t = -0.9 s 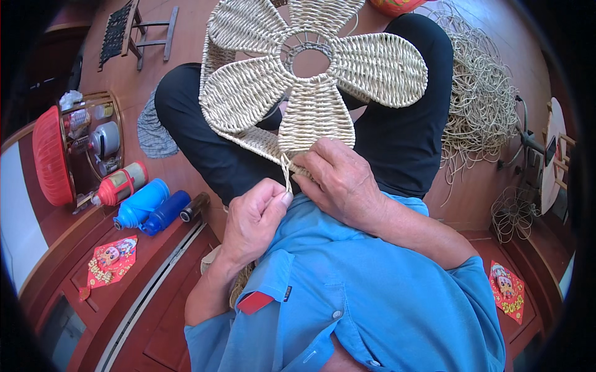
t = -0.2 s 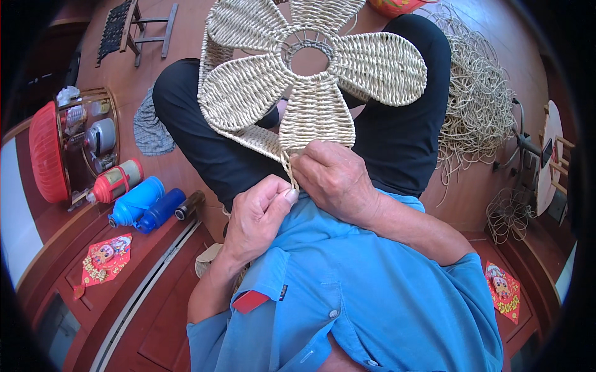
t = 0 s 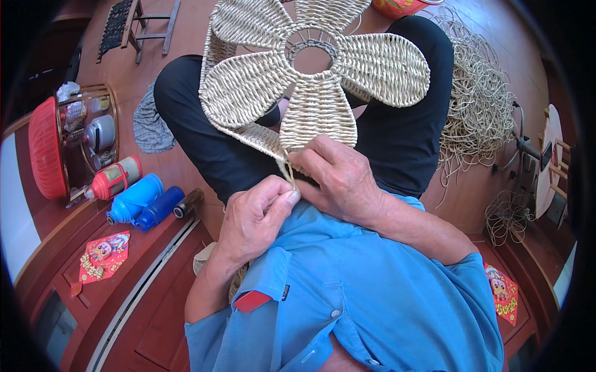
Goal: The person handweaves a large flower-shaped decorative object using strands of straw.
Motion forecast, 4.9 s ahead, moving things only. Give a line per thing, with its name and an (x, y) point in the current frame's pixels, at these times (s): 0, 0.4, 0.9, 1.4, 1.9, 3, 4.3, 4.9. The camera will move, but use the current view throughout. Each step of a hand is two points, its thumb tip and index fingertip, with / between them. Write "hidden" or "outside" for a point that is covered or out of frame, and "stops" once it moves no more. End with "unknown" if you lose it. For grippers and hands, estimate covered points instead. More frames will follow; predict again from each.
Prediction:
straw weaving strand: (289, 174) (237, 156) (250, 148) (245, 144) (242, 146) (242, 154) (251, 157) (256, 154)
left hand: (294, 197)/(290, 200) (173, 159)/(176, 155) (284, 163)/(287, 154) (287, 181)/(298, 151) (297, 172)/(299, 158) (297, 169)/(294, 156) (307, 169)/(307, 153) (314, 166)/(316, 152)
right hand: (299, 176)/(302, 168) (306, 167)/(314, 161) (311, 156)/(322, 150) (301, 138)/(316, 133) (343, 158)/(350, 128) (318, 152)/(310, 134) (331, 150)/(338, 133) (350, 148)/(341, 142)

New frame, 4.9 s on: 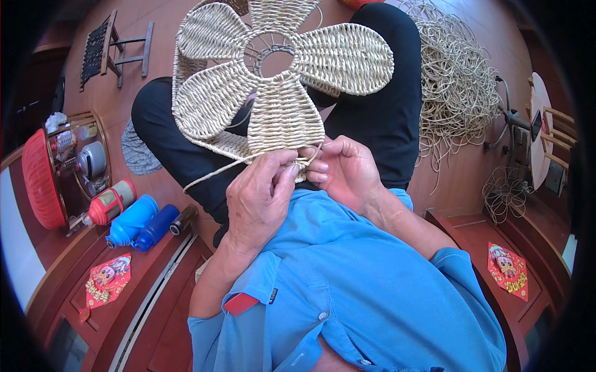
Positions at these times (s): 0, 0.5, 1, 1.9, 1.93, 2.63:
straw weaving strand: (233, 165) (346, 156) (414, 148) (372, 140) (371, 140) (368, 143)
left hand: (291, 169)/(290, 155) (309, 167)/(305, 161) (314, 158)/(320, 153) (303, 162)/(302, 159) (303, 164)/(303, 162) (320, 163)/(321, 159)
right hand: (325, 146)/(316, 141) (380, 155)/(389, 149) (502, 144)/(504, 146) (327, 158)/(319, 129) (321, 156)/(314, 127) (403, 156)/(392, 140)

